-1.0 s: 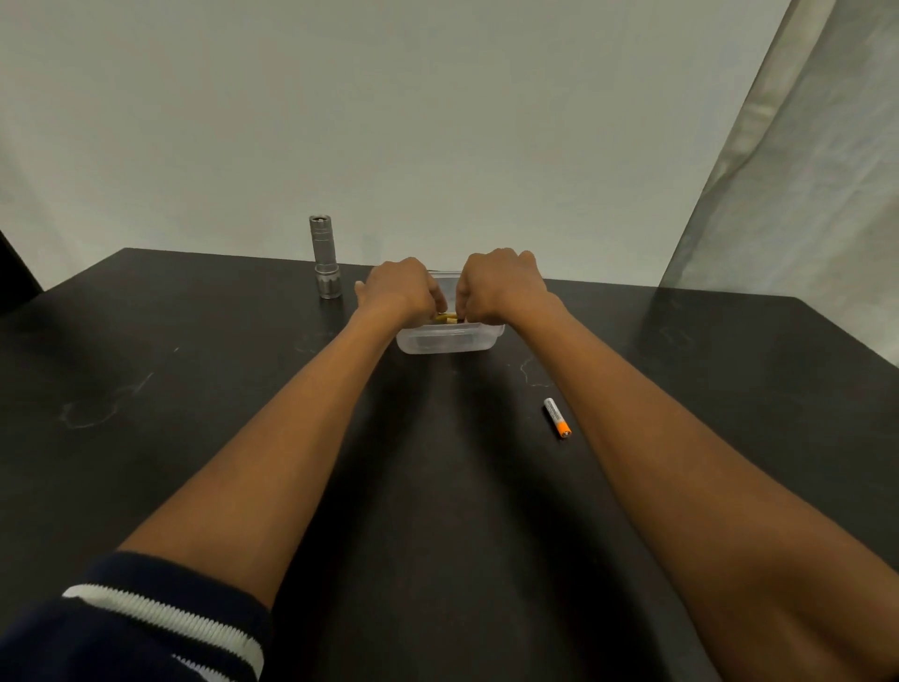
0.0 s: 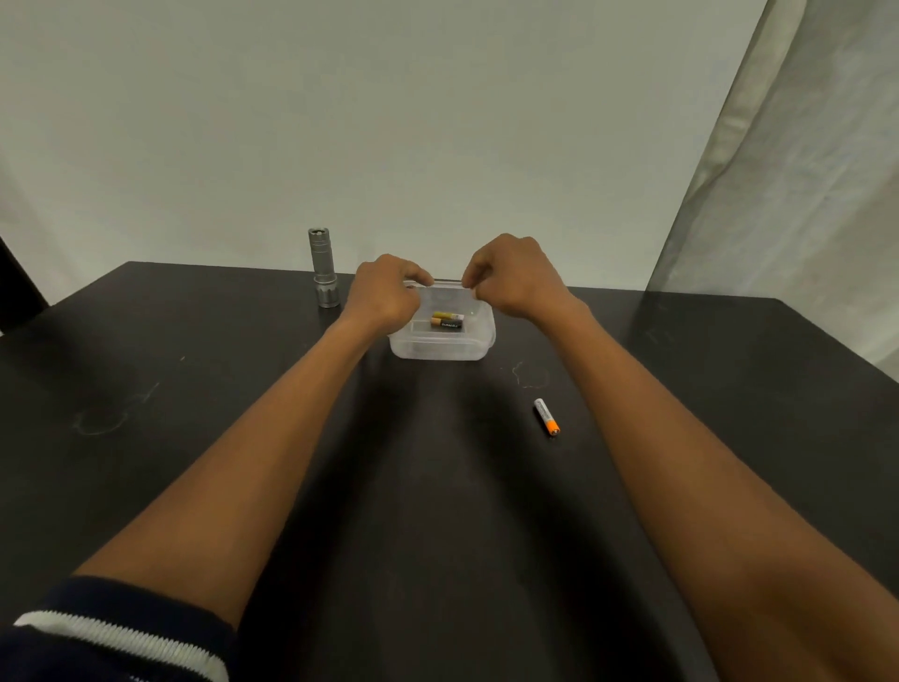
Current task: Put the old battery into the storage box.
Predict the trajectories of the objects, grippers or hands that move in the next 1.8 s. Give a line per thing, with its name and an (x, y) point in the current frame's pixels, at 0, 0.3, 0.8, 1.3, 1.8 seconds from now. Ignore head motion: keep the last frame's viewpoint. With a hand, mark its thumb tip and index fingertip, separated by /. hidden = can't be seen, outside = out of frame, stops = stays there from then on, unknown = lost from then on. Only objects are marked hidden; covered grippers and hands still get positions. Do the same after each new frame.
white and orange battery: (546, 416) (546, 416) (534, 378) (481, 347) (441, 323)
left hand: (403, 293)/(427, 280) (414, 292)/(412, 268) (404, 301)/(385, 286) (390, 312)/(382, 301) (390, 312)/(387, 303)
right hand: (490, 292)/(466, 292) (528, 347)/(532, 342) (541, 375)/(539, 380) (453, 314)/(442, 314) (447, 318)/(442, 305)

